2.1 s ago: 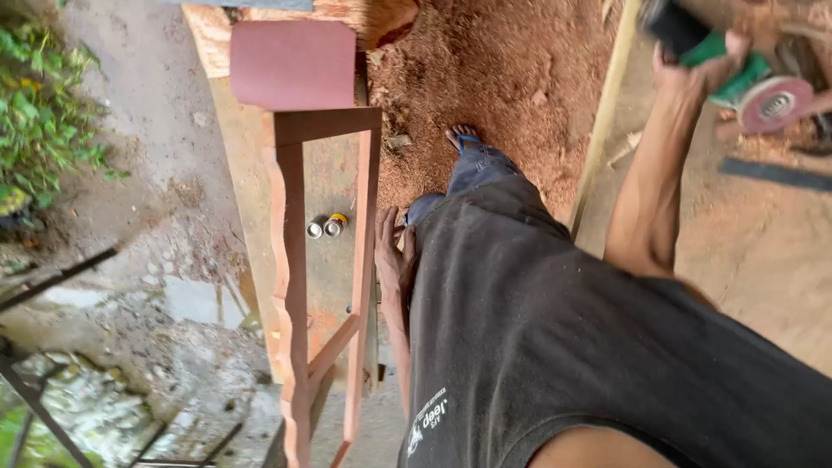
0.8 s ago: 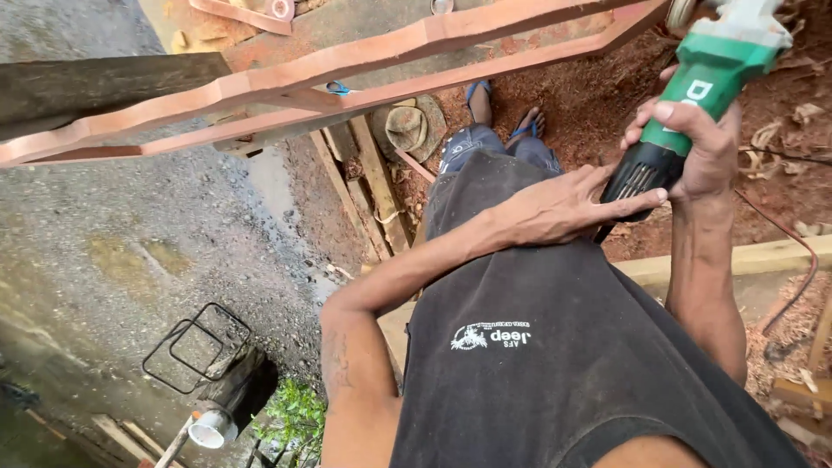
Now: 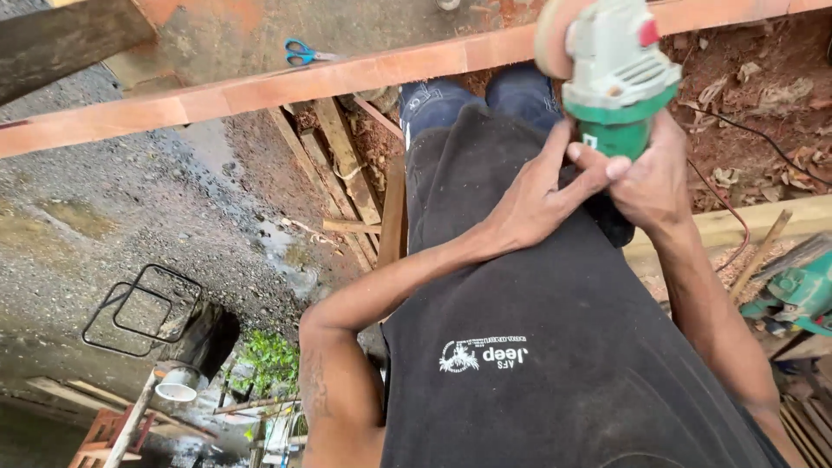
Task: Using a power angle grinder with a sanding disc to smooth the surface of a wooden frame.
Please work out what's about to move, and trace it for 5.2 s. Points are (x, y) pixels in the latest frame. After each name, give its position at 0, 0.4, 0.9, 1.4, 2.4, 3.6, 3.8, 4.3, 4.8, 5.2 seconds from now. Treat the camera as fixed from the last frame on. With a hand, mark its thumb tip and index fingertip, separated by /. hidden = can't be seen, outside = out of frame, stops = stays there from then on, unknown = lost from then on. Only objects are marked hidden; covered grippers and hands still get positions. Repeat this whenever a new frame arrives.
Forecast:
green and white angle grinder with sanding disc: (614, 107) (586, 103) (576, 103) (576, 102) (581, 94) (577, 99) (573, 99) (573, 100) (579, 100) (595, 99)
left hand: (616, 164)/(596, 131) (600, 128)/(570, 95) (591, 127)/(556, 95) (591, 129)/(557, 92) (588, 118)/(569, 99) (583, 120)/(564, 98) (581, 120)/(562, 102) (580, 120)/(563, 103) (584, 122)/(570, 107) (598, 123)/(597, 105)
right hand: (575, 146)/(606, 102) (570, 138)/(593, 114) (571, 129)/(583, 114) (571, 127)/(586, 112) (572, 135)/(580, 101) (567, 139)/(577, 106) (566, 138)/(573, 103) (561, 138)/(571, 99) (578, 138)/(586, 109) (597, 144)/(605, 99)

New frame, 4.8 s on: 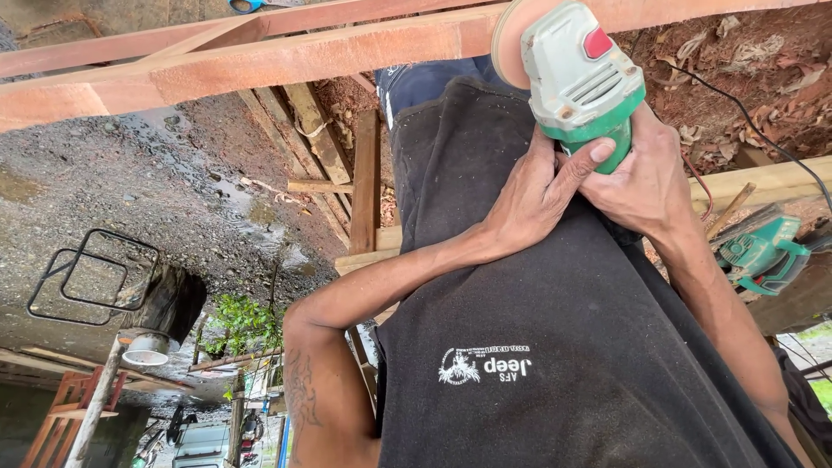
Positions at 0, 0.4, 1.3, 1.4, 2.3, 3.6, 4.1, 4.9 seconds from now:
green and white angle grinder with sanding disc: (589, 108) (606, 107) (657, 121) (630, 115) (579, 100) (641, 92) (639, 97) (583, 90)
left hand: (599, 147)/(576, 110) (613, 147)/(605, 110) (449, 66)/outside (452, 65)/outside (372, 37)/(384, 28) (439, 66)/(385, 32) (389, 43)/(388, 30) (433, 53)/(386, 30)
right hand: (584, 149)/(594, 115) (604, 158)/(615, 104) (601, 157)/(653, 118) (578, 152)/(624, 110) (538, 141)/(585, 101) (602, 130)/(661, 86) (588, 133)/(647, 95) (544, 136)/(593, 85)

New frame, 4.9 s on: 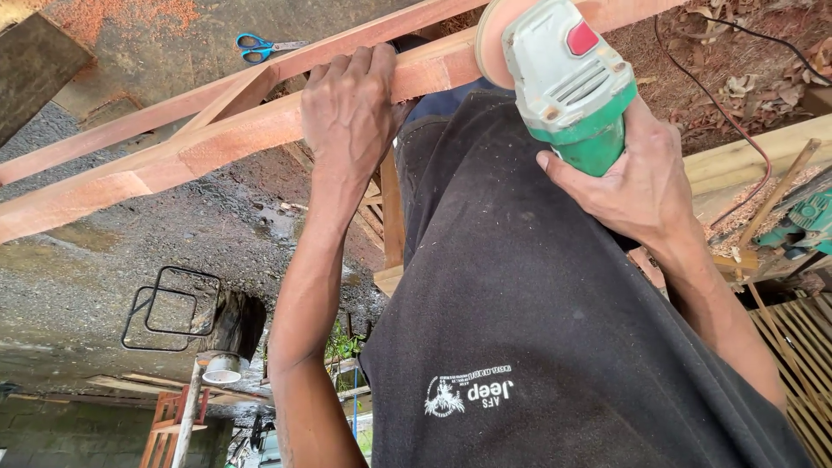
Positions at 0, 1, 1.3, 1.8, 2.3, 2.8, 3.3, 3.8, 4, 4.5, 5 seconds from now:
green and white angle grinder with sanding disc: (580, 104) (584, 105) (605, 100) (665, 87) (682, 102) (579, 123) (574, 125) (601, 114) (623, 108) (674, 102) (682, 98)
left hand: (426, 86)/(377, 77) (391, 80)/(378, 74) (403, 75)/(378, 80) (389, 78)/(377, 72) (416, 68)/(377, 67) (372, 73)/(376, 66) (384, 84)/(377, 72) (403, 81)/(376, 68) (371, 86)/(376, 73) (367, 74)/(378, 72) (425, 88)/(379, 70)
right hand: (546, 155)/(590, 97) (548, 157)/(592, 96) (572, 148)/(628, 88) (621, 133)/(685, 79) (623, 140)/(688, 95) (545, 171)/(589, 125) (542, 169)/(580, 114) (570, 158)/(622, 108) (591, 150)/(648, 92) (632, 143)/(697, 110) (629, 145)/(703, 67)

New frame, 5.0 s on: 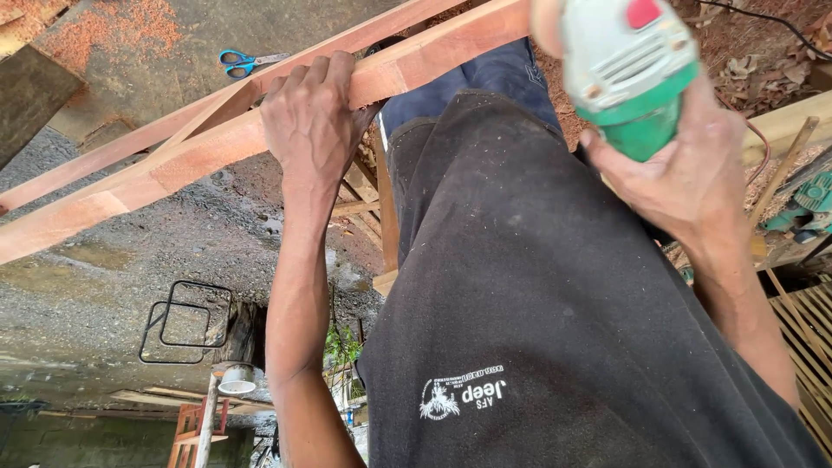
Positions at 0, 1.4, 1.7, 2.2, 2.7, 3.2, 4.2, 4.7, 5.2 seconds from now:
green and white angle grinder with sanding disc: (634, 86) (757, 40) (665, 76) (753, 35) (820, 11) (799, 20) (772, 9) outside outside
left hand: (389, 93)/(339, 78) (409, 99)/(351, 73) (355, 83)/(361, 70) (391, 68)/(354, 72) (358, 67)/(352, 71) (356, 58)/(352, 68) (352, 62)/(354, 68) (393, 100)/(353, 68) (387, 92)/(353, 73)
right hand: (587, 137)/(652, 53) (692, 94)/(770, 22) (638, 130)/(681, 56) (704, 89)/(765, 25) (756, 61)/outside (725, 82)/(805, 4) (718, 66)/outside (756, 41)/outside (824, 40)/outside

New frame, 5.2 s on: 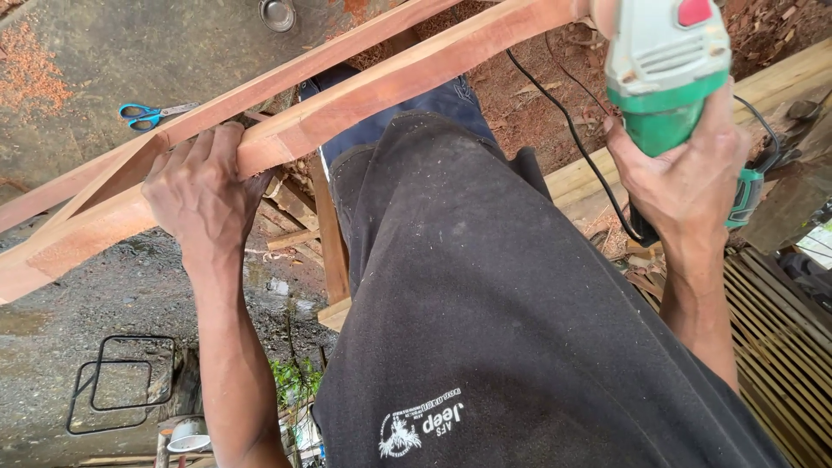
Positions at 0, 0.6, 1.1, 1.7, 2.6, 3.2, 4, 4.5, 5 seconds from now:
green and white angle grinder with sanding disc: (666, 82) (646, 82) (550, 116) (558, 107) (615, 88) (630, 88) (507, 120) (554, 91) (592, 76)
left hand: (276, 158)/(233, 149) (280, 150)/(235, 144) (236, 151)/(238, 140) (279, 139)/(237, 142) (283, 149)/(229, 142) (276, 158)/(230, 140) (275, 163)/(232, 140) (267, 163)/(230, 136) (276, 166)/(230, 141)
right hand: (610, 114)/(684, 61) (601, 116)/(664, 84) (521, 160)/(553, 109) (531, 150)/(561, 92) (576, 120)/(637, 90) (583, 114)/(652, 76) (488, 165)/(524, 114) (522, 136)/(567, 84) (557, 112)/(619, 86)

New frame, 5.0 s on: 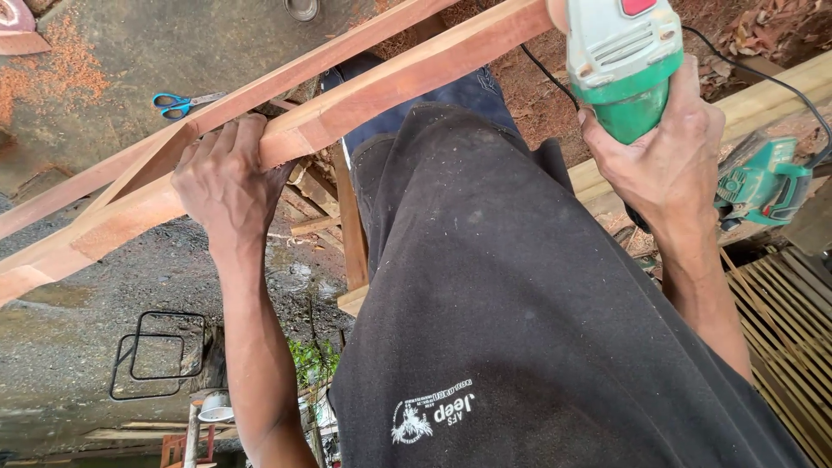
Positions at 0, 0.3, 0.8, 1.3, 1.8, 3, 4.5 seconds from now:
green and white angle grinder with sanding disc: (625, 72) (615, 83) (592, 89) (659, 72) (656, 78) (587, 98) (707, 126)
left hand: (302, 159)/(259, 135) (305, 150)/(260, 133) (313, 142)/(264, 135) (280, 140)/(258, 134) (248, 136)/(258, 128) (316, 146)/(256, 137) (305, 146)/(254, 139)
right hand: (586, 109)/(654, 82) (567, 130)/(621, 67) (556, 135)/(602, 73) (612, 107)/(688, 89) (605, 115)/(673, 75) (550, 143)/(597, 90) (637, 144)/(708, 113)

